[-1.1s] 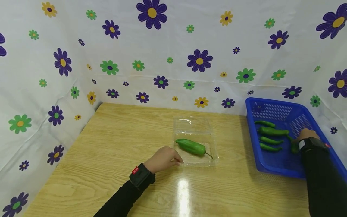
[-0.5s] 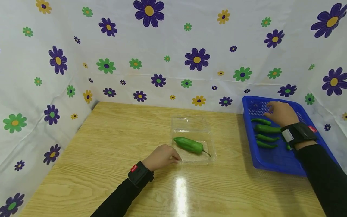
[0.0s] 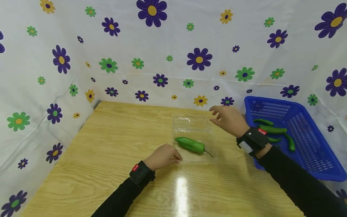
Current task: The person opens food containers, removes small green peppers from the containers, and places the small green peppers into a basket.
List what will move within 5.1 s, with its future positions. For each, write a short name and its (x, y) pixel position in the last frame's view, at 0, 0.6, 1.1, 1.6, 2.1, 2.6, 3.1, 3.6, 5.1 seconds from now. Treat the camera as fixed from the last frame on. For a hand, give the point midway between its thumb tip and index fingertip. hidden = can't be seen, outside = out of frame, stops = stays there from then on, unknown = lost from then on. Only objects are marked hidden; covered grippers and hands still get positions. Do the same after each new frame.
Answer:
large green pepper: (191, 145) (189, 145) (188, 145) (187, 147) (187, 148) (186, 147) (191, 141) (197, 128) (284, 126)
right hand: (202, 116) (182, 141) (181, 144) (181, 146) (181, 145) (182, 145) (184, 140) (189, 129) (268, 129)

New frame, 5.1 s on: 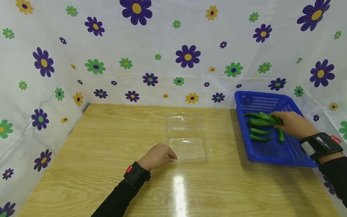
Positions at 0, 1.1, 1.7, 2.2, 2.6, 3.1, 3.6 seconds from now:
large green pepper: (273, 119) (265, 146) (264, 149) (264, 150) (264, 150) (267, 151) (267, 151)
right hand: (258, 122) (251, 145) (251, 147) (249, 148) (249, 149) (251, 145) unknown

